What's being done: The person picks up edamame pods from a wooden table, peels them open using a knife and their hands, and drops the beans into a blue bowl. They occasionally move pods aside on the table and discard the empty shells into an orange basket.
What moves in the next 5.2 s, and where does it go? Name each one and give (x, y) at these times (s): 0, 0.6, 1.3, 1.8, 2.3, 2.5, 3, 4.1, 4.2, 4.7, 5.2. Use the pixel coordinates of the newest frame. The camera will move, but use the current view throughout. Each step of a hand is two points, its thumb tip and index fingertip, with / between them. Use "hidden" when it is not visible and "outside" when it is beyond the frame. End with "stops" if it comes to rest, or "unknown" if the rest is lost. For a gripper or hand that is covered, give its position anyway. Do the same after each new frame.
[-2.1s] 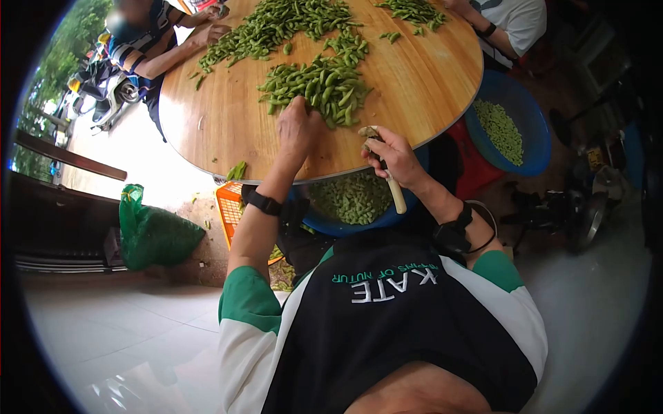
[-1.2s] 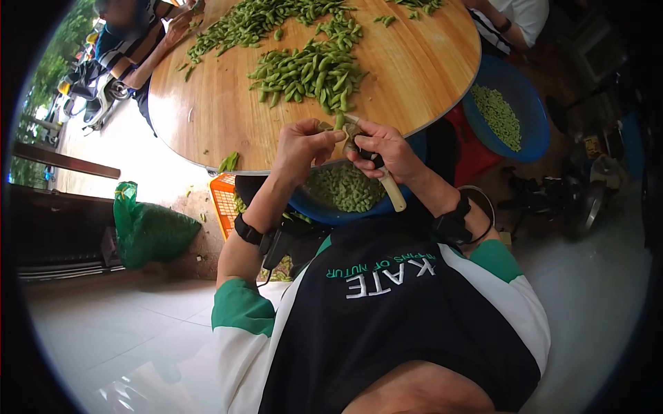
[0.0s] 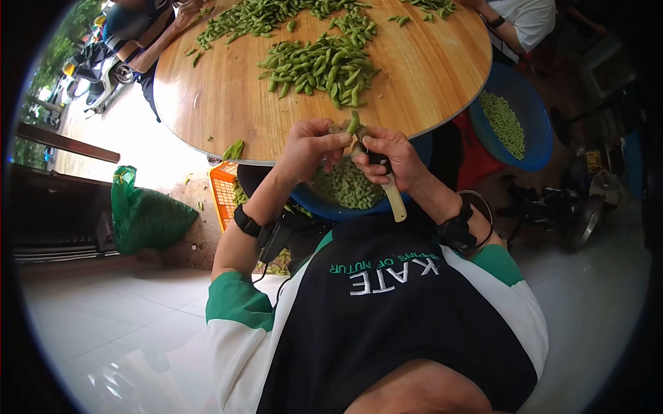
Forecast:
small knife with cream handle: (386, 181) (384, 177) (386, 182) (377, 134) (371, 145) (368, 151) (383, 143) (391, 165) (392, 165) (399, 172) (399, 172)
green edamame pod: (352, 124) (353, 123) (353, 125) (354, 125) (357, 145) (358, 154) hidden hidden hidden hidden hidden
green edamame pod: hidden hidden hidden hidden hidden hidden hidden (360, 119) (360, 123) (360, 128) (351, 130)
left hand: (346, 136)/(342, 143) (346, 130)/(344, 133) (347, 138)/(341, 130) (347, 136)/(351, 142) (356, 153)/(352, 156) (349, 170)/(350, 165) (328, 121)/(343, 112) (351, 121)/(356, 115) (348, 123)/(355, 119) (358, 135)/(357, 123) (351, 135)/(350, 128)
right hand: (367, 138)/(347, 131) (365, 134)/(346, 123) (369, 134)/(354, 133) (358, 136)/(363, 111) (364, 150)/(361, 132) (365, 153)/(362, 140) (367, 149)/(370, 146) (372, 134)/(358, 118) (374, 137)/(358, 121) (379, 139)/(363, 129) (375, 145)/(363, 128)

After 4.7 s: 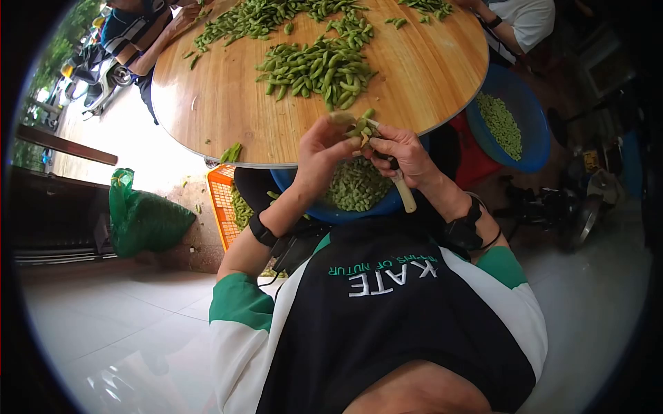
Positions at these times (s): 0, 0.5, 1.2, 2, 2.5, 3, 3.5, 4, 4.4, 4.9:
small knife with cream handle: (396, 174) (396, 175) (391, 177) (388, 155) (411, 143) (409, 144) (410, 145) (407, 168) (394, 178) (392, 181)
green edamame pod: (369, 114) (369, 114) (369, 114) (369, 114) (369, 114) (369, 114) (369, 114) (356, 111) (359, 130) (357, 133)
left hand: (355, 138)/(354, 126) (348, 137)/(347, 131) (347, 141)/(350, 138) (275, 182)/(270, 178) (315, 160)/(319, 153) (309, 171)/(311, 165) (339, 148)/(336, 145) (358, 118)/(356, 120) (353, 138)/(355, 140) (353, 143)/(354, 143)
right hand: (376, 142)/(360, 132) (372, 147)/(360, 130) (368, 151)/(352, 135) (370, 162)/(366, 154) (396, 120)/(390, 112) (394, 117)/(386, 111) (395, 115)/(389, 112) (395, 130)/(381, 123) (377, 146)/(357, 136) (376, 148)/(355, 133)

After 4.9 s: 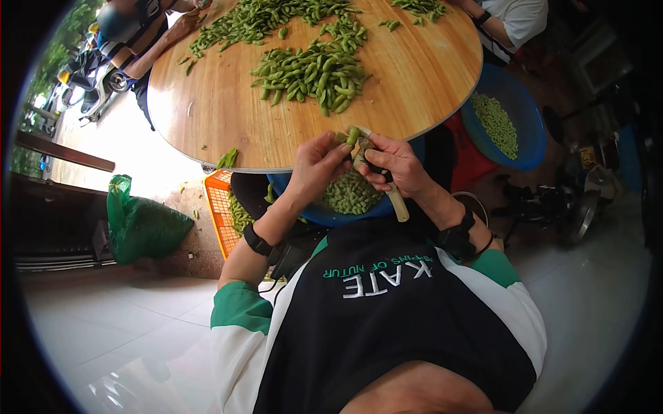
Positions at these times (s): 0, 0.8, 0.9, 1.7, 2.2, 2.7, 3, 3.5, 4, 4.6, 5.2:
small knife with cream handle: (387, 183) (384, 189) (384, 191) (371, 166) (391, 169) (373, 175) (375, 177) (384, 179) (380, 187) (378, 187) (376, 146)
green edamame pod: hidden hidden hidden hidden hidden (332, 124) (341, 124) (346, 129) (344, 136) (345, 130) (353, 143)
left hand: (348, 147)/(349, 146) (347, 152)/(340, 146) (343, 150)/(340, 143) (267, 189)/(277, 175) (308, 118)/(317, 108) (321, 130)/(322, 117) (334, 134)/(332, 129) (333, 135)/(336, 132) (329, 139)/(333, 135) (340, 143)/(330, 142) (347, 156)/(347, 154)
right hand: (371, 151)/(350, 137) (369, 147)/(352, 138) (367, 152)/(350, 142) (362, 179)/(356, 149) (371, 144)/(362, 135) (352, 137)/(339, 134) (355, 143)/(339, 136) (361, 144)/(347, 138) (362, 148)/(339, 134) (363, 144)/(346, 136) (358, 144)/(363, 125)

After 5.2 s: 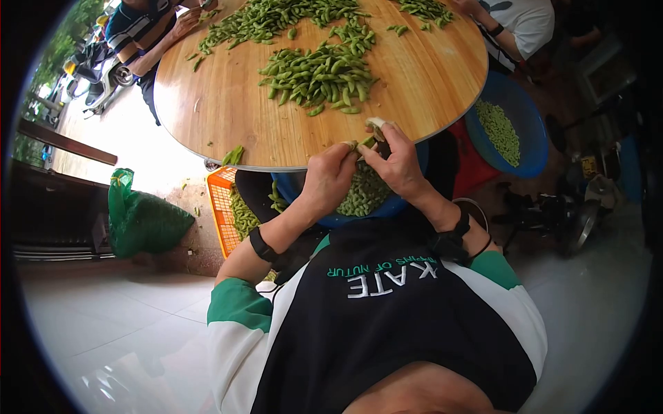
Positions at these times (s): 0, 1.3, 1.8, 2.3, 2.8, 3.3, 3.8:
small knife with cream handle: (382, 149) (385, 168) (393, 182) (385, 183) (383, 185) (393, 180) (394, 179)
green edamame pod: (359, 145) (317, 179) hidden hidden hidden hidden hidden
green edamame pod: (316, 110) (316, 110) (334, 123) (355, 140) (353, 142) (362, 148) hidden
left hand: (353, 157)/(353, 156) (307, 185)/(310, 177) (313, 109)/(310, 105) (347, 147)/(348, 145) (340, 139)/(344, 136) (359, 152)/(360, 155) (314, 143)/(316, 137)
right hand: (365, 146)/(370, 128) (373, 168)/(370, 159) (366, 160)/(361, 149) (367, 150)/(352, 147) (363, 156)/(350, 143) (368, 160)/(360, 147) (367, 170)/(362, 162)

